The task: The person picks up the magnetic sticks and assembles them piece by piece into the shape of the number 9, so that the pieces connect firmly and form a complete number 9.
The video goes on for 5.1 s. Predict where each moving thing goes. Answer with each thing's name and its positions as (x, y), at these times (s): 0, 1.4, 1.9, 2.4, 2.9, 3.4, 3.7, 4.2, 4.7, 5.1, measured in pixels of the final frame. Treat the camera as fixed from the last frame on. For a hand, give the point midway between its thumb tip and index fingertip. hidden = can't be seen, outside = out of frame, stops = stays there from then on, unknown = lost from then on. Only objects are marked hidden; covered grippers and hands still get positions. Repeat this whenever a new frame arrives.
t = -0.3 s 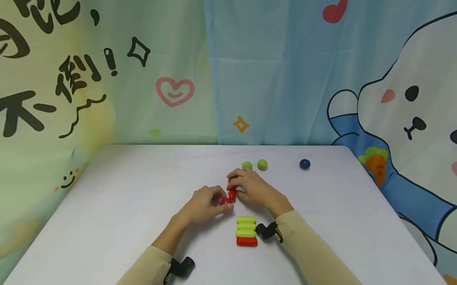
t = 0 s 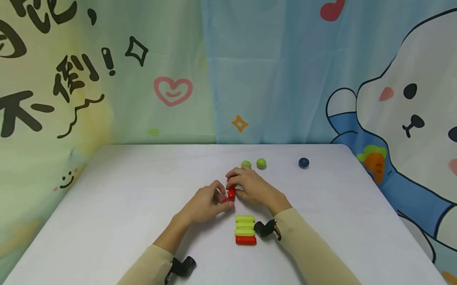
right hand: (237, 189) (252, 180) (262, 181) (261, 178) (262, 177) (260, 183) (260, 186) (261, 191) (259, 201) (254, 207)

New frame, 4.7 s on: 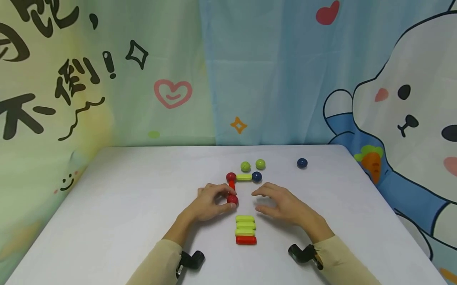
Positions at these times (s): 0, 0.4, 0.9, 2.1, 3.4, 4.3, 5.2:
yellow-green magnetic stick: (245, 219) (245, 219) (244, 219) (253, 206) (248, 201) stops
right hand: (259, 201) (254, 207) (250, 210) (255, 204) (250, 200) (251, 196) (257, 198)

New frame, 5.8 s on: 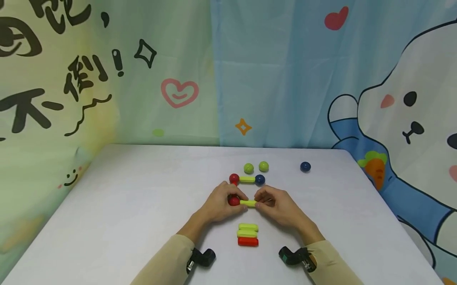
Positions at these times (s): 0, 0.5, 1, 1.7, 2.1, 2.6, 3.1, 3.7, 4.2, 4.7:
yellow-green magnetic stick: (248, 227) (248, 227) (248, 227) (248, 227) (247, 227) (251, 224) (255, 220) (262, 213) (266, 204) (266, 197)
right hand: (260, 200) (262, 202) (257, 210) (252, 215) (249, 217) (252, 219) (256, 221) (263, 211) (268, 203) (269, 196)

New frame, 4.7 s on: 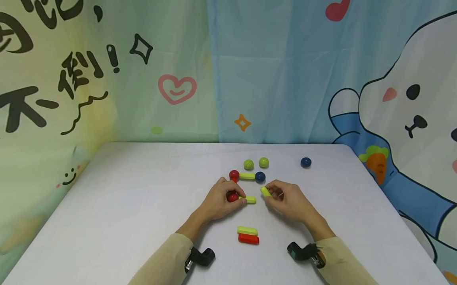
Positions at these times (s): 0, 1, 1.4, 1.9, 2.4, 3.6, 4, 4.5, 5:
left hand: (250, 197) (250, 180) (254, 177) stops

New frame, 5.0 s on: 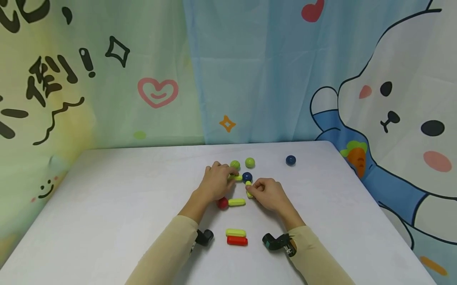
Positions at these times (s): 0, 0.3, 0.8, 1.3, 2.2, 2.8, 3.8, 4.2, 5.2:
dark blue magnetic ball: (291, 160) (291, 160) (291, 160) (291, 160) (289, 162) (290, 166) (279, 184) (277, 189) (269, 195)
left hand: (242, 177) (242, 178) (241, 184) (242, 186) (242, 200) (241, 205) stops
right hand: (255, 188) (255, 188) (262, 187) (273, 178) (286, 163) (290, 167) (279, 182) (278, 188) (271, 194)

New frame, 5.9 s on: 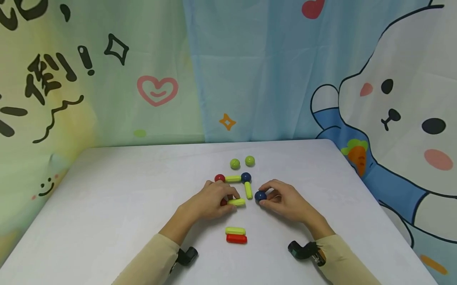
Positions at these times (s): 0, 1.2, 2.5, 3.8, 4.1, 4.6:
dark blue magnetic ball: (261, 196) (250, 202) stops
left hand: (243, 202) (244, 203) (250, 202) stops
right hand: (264, 196) (255, 200) (256, 190) (252, 185) stops

